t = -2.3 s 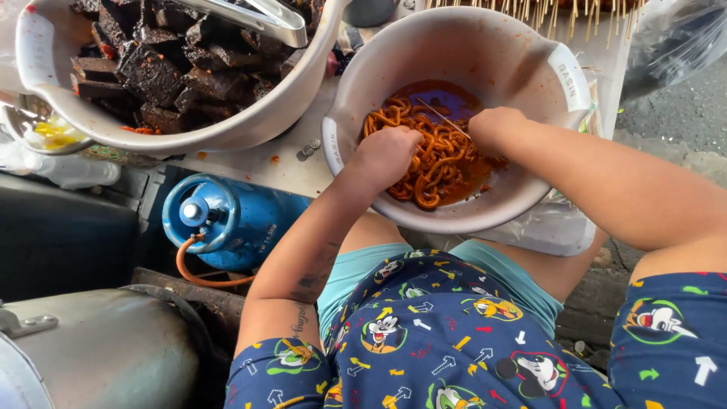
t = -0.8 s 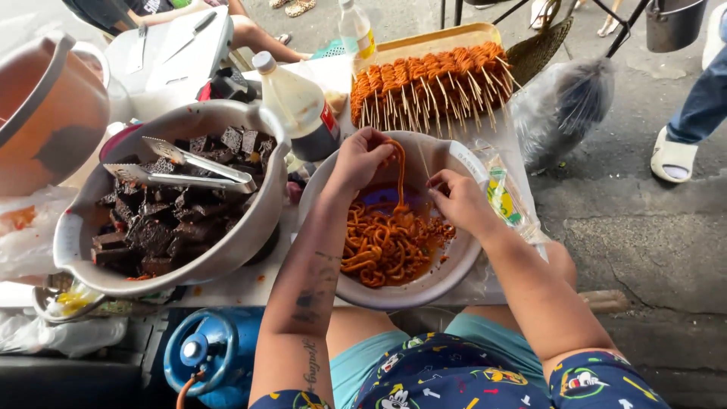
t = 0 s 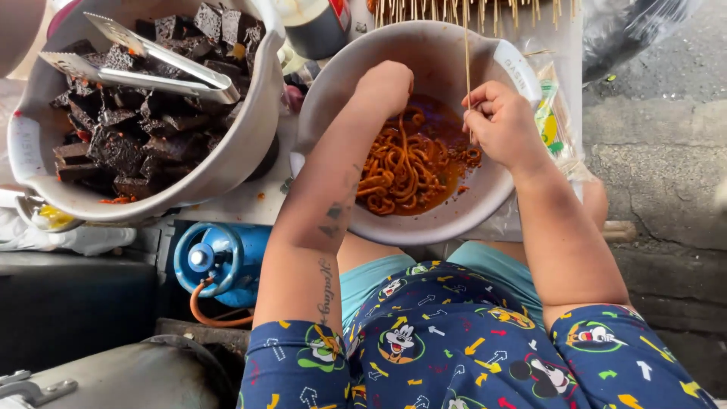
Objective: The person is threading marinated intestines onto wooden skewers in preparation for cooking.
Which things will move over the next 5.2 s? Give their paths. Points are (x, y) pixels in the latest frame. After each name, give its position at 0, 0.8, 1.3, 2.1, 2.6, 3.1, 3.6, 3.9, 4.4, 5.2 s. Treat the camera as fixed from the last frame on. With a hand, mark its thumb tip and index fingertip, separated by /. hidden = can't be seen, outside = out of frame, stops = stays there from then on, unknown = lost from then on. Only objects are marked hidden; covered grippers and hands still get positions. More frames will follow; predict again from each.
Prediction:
wooden skewer: (468, 77) (458, 66) (451, 69) (438, 71) (441, 69) (425, 77) (422, 85) (427, 83) (424, 84) (432, 82)
orange marinated intestine strand: (402, 139) (439, 110) (426, 138) (417, 98) (411, 81) (388, 84) (388, 88) (395, 88) (401, 85) (417, 82)
left hand: (399, 98)/(406, 103) (444, 99)/(428, 97) (426, 131)/(427, 122) (405, 70)/(414, 61) (403, 45)/(405, 41) (388, 34)/(381, 30) (386, 35)/(382, 35) (397, 41)/(386, 42) (392, 42)/(390, 34) (403, 44)/(401, 55)
right hand: (471, 114)/(467, 111) (466, 123)/(462, 115) (463, 125)/(459, 119) (462, 127)/(455, 121) (463, 124)/(450, 105) (450, 126)/(438, 106) (456, 128)/(438, 109) (456, 125)/(443, 104) stops

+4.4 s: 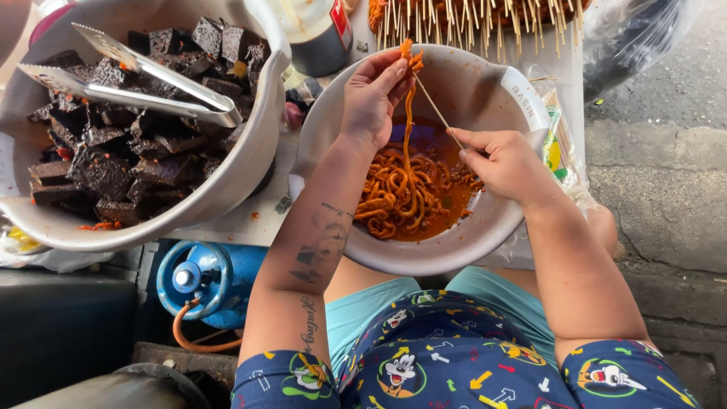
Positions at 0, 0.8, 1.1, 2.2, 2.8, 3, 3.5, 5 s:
orange marinated intestine strand: (409, 108) (427, 106) (409, 84) (433, 91) (417, 93) stops
left hand: (402, 64)/(400, 56) (415, 66)/(412, 78) (394, 57)/(381, 68) (418, 64)/(417, 78) (395, 58)/(379, 57) (392, 59)/(385, 58) (396, 61)/(388, 68) (396, 65)/(390, 72)

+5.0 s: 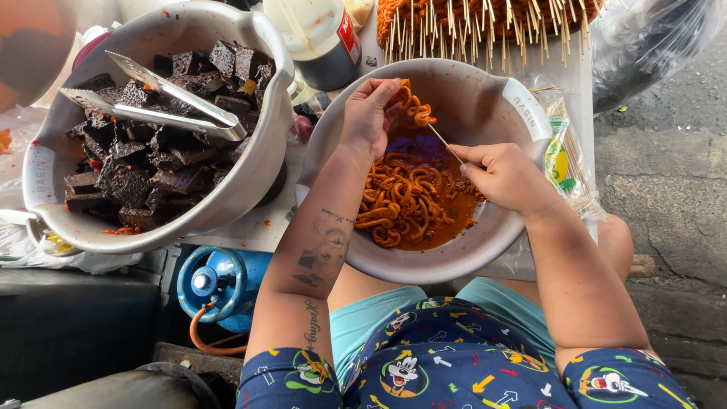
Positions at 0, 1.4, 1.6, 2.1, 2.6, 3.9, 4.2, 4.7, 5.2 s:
orange marinated intestine strand: (416, 108) (426, 108) (415, 108) (416, 102) (421, 109) (423, 110) (430, 106) (422, 110) (425, 111)
left hand: (398, 81)/(392, 88) (407, 77)/(410, 92) (396, 78)/(386, 89) (394, 81)/(386, 78) (410, 83)/(402, 89) (404, 83)/(397, 90) (418, 85)/(413, 93) (399, 79)/(387, 81) (412, 87)/(404, 93)

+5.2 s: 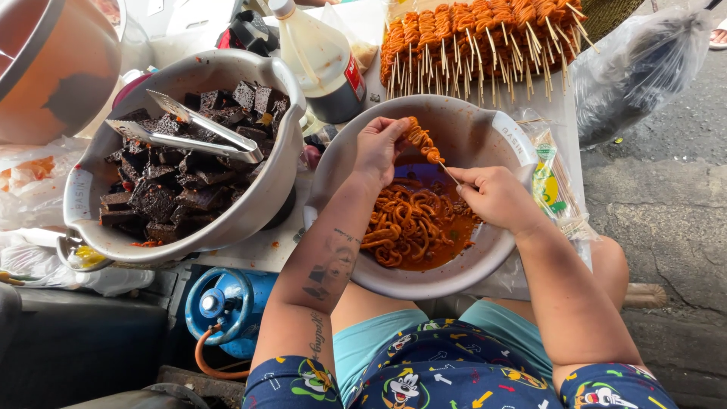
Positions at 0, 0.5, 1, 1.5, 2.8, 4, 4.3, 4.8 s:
left hand: (410, 119)/(402, 125) (393, 110)/(384, 115) (396, 113)/(392, 116) (422, 117)/(414, 119) (425, 121)/(423, 119) (425, 123)/(416, 118) (413, 117)/(403, 108) (411, 117)/(413, 116)
right hand: (459, 186)/(444, 170) (458, 186)/(441, 169) (457, 186)/(442, 170) (460, 180)/(447, 163) (461, 180)/(451, 164) (460, 179)/(454, 162) stops

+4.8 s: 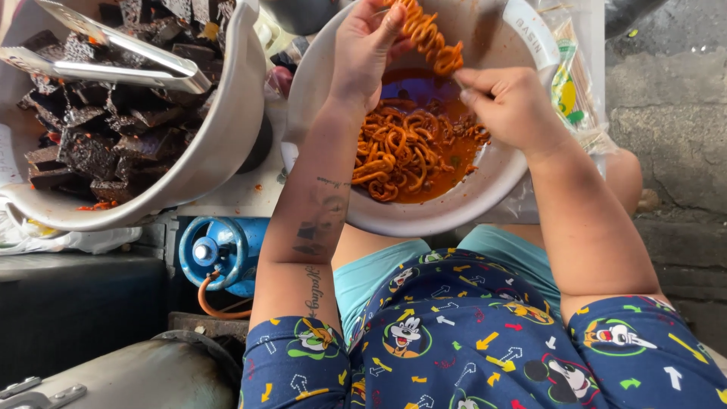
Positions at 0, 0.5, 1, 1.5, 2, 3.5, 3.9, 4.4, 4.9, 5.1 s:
wooden skewer: (446, 61) (471, 61) (472, 65) (474, 71) (472, 71) (427, 69) (431, 66) (431, 66) (437, 64) (438, 64)
orange marinated intestine strand: (426, 32) (464, 37) (467, 49) (468, 59) (469, 57) (413, 52) (415, 51) (415, 50) (422, 46) (423, 46)
left hand: (400, 13)/(403, 11) (373, 162)/(398, 158) (360, 104)/(381, 87) (377, 138)/(395, 131) (424, 155)/(433, 160) (359, 4)/(357, 18) (371, 6)/(366, 20) (378, 6)/(373, 19) (404, 14)/(395, 14) (405, 17)/(398, 17)
right hand: (466, 94)/(459, 71) (477, 85)/(469, 57) (478, 85)/(468, 57) (478, 86)/(467, 60) (477, 89)/(467, 63) (468, 103)/(451, 89) (468, 102)/(451, 89) (470, 101)/(453, 89) (466, 96)/(451, 82) (466, 96)/(451, 81)

